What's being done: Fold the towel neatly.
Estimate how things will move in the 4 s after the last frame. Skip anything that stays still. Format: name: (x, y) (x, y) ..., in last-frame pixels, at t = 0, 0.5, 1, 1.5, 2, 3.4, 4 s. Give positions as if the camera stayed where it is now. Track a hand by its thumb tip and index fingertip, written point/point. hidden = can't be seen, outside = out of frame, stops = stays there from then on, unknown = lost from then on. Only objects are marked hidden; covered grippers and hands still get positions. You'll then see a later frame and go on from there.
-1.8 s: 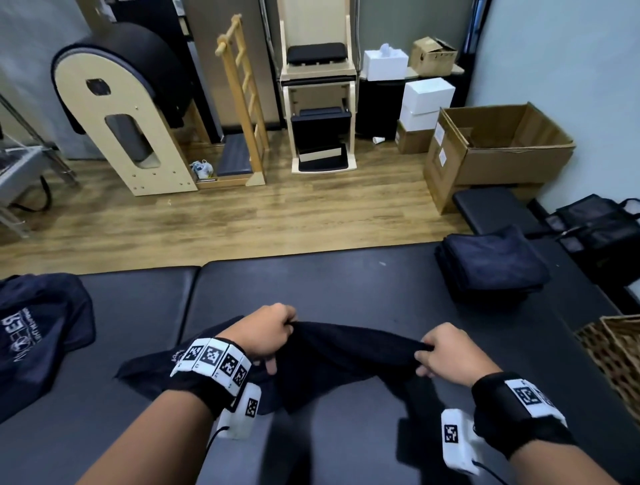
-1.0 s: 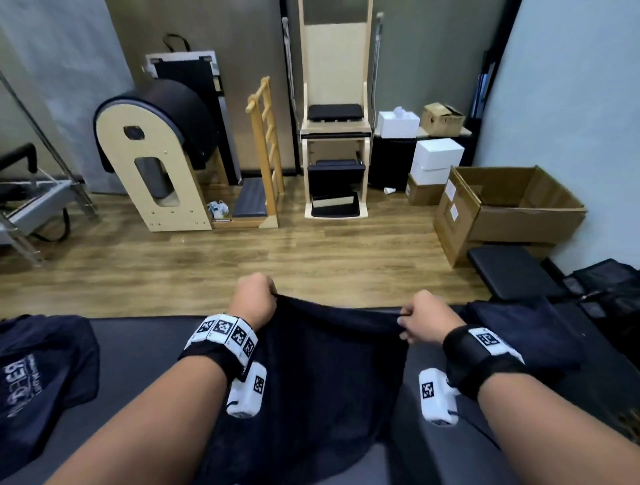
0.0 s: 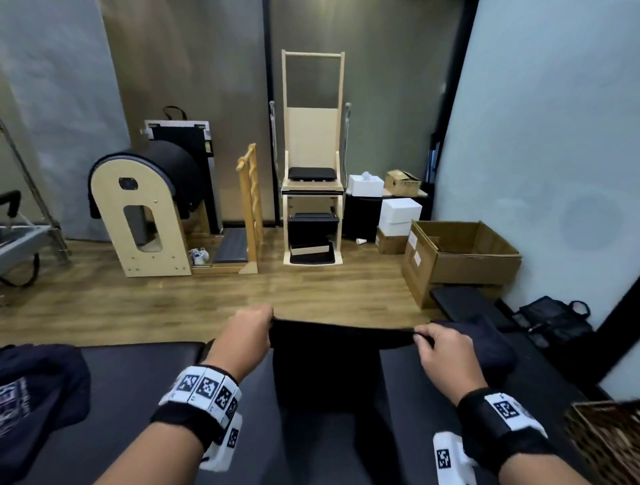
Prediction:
navy towel with white logo: (335, 345) (364, 428) outside (358, 444) (339, 387) (330, 338) (349, 353)
left hand: (259, 325)/(266, 325) outside outside (288, 411)/(288, 414) (282, 338)/(283, 341) (273, 293)/(279, 294) (277, 387)/(282, 388)
right hand: (417, 335)/(414, 330) (467, 484)/outside outside (437, 409)/(435, 415) (396, 329)/(393, 329) (383, 292)/(377, 291) (432, 378)/(418, 375)

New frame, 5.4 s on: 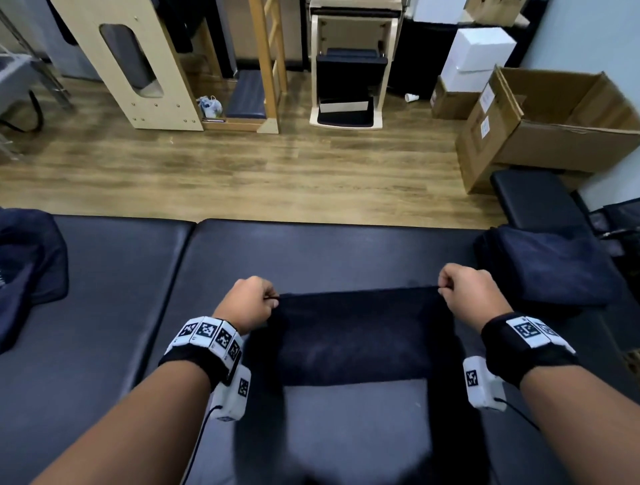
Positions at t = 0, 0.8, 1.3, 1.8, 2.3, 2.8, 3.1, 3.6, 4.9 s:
navy towel with white logo: (355, 335) (354, 353) (401, 427) (408, 435) (426, 383) (417, 336) (404, 329) (413, 341) (623, 372)
left hand: (272, 303)/(274, 308) (281, 341)/(280, 340) (323, 475)/(315, 466) outside/(322, 482) (357, 370)/(354, 355) (381, 318)/(378, 300) (377, 333)/(365, 294) (377, 333)/(355, 333) (501, 400)/(499, 410)
right hand: (445, 294)/(447, 293) (395, 345)/(395, 333) (418, 427)/(412, 409) outside (441, 395)/(445, 391) (433, 325)/(437, 313) (416, 340)/(443, 311) (436, 345)/(441, 351) (574, 381)/(552, 358)

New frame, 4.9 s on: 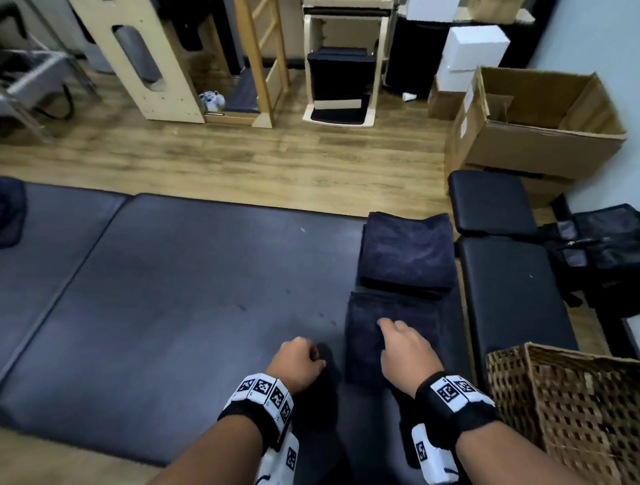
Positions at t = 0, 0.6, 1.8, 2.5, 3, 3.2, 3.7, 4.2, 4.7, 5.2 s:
navy towel with white logo: (10, 210) (10, 210) (10, 210) (10, 210) outside outside outside outside (34, 304) (54, 321)
left hand: (322, 362)/(312, 367) outside outside outside outside outside outside outside outside outside
right hand: (389, 351)/(380, 331) (198, 474)/(209, 467) outside outside outside outside outside outside outside outside

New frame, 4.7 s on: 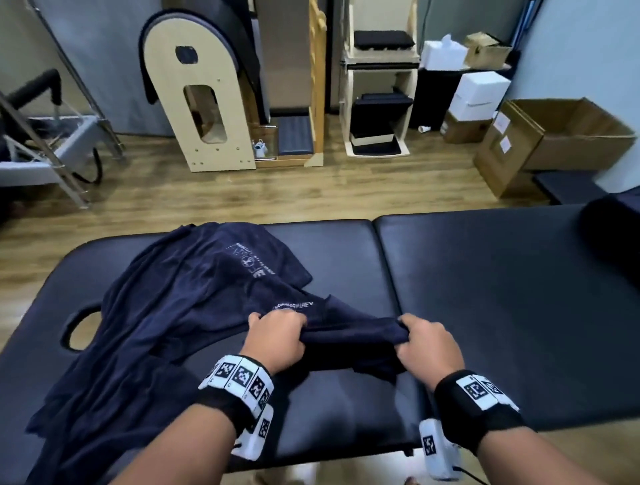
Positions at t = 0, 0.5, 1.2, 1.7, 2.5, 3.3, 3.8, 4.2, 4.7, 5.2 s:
navy towel with white logo: (335, 335) (449, 333) (468, 305) (599, 312) (635, 263) outside outside outside outside outside
left hand: (288, 342)/(296, 333) (457, 326)/(463, 317) (524, 301)/(525, 303) (598, 304)/(591, 300) (548, 219)/(559, 219) outside (572, 208)/(574, 212) (627, 297)/(622, 298) outside (558, 248)/(558, 251)
right hand: (400, 346)/(391, 331) (467, 342)/(459, 313) (555, 318)/(532, 276) outside outside outside outside outside outside outside

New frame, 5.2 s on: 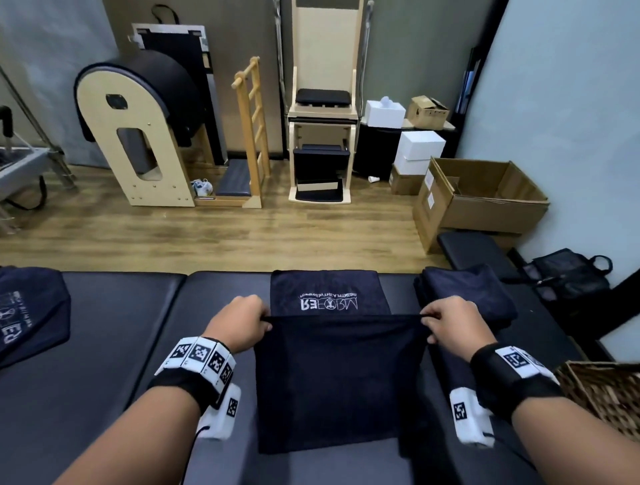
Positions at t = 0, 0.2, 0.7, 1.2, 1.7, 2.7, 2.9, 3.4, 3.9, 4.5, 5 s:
navy towel with white logo: (338, 365) (331, 337) (333, 331) (334, 333) (324, 274) (333, 397) (332, 404) (331, 368) (320, 369) (309, 381) (321, 421)
left hand: (265, 330)/(262, 334) (267, 295)/(268, 297) (278, 268)/(277, 269) (279, 277)/(278, 275) (269, 222)/(267, 227) (252, 476)/(260, 475) (252, 463)/(259, 462) (254, 347)/(258, 351) (265, 343)/(267, 340) (254, 396)/(246, 380) (271, 479)/(253, 456)
right hand: (429, 325)/(423, 326) (410, 289)/(405, 288) (380, 265)/(378, 267) (372, 272)/(371, 273) (388, 226)/(390, 233) (427, 461)/(421, 456) (427, 444)/(423, 445) (394, 336)/(393, 333) (373, 337)/(373, 333) (351, 354)/(356, 348) (353, 440)/(344, 418)

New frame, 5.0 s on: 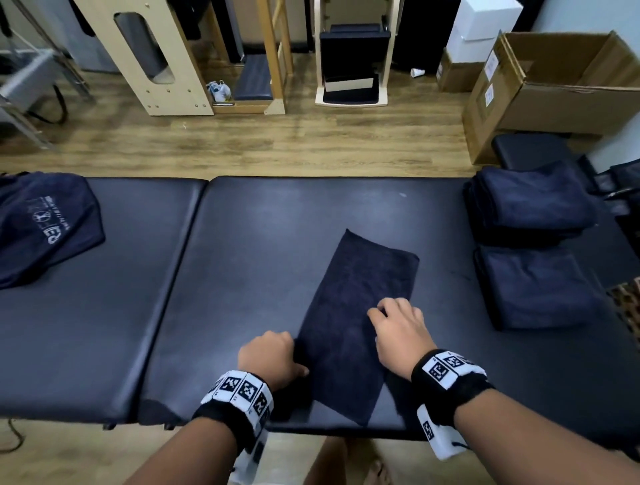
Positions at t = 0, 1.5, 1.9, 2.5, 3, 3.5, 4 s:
navy towel with white logo: (352, 325) (374, 269) (367, 270) (381, 284) (475, 283) (561, 278) (546, 280)
left hand: (303, 370)/(285, 351) (353, 241)/(350, 220) (348, 260)/(337, 232) (359, 281)/(343, 285) (443, 291)/(422, 285) (553, 284)/(516, 252) (541, 308)/(490, 263)
right hand: (384, 343)/(375, 323) (405, 248)/(413, 236) (384, 269)/(412, 244) (414, 286)/(417, 288) (501, 281)/(507, 276) (594, 278)/(599, 257) (593, 294)/(586, 276)

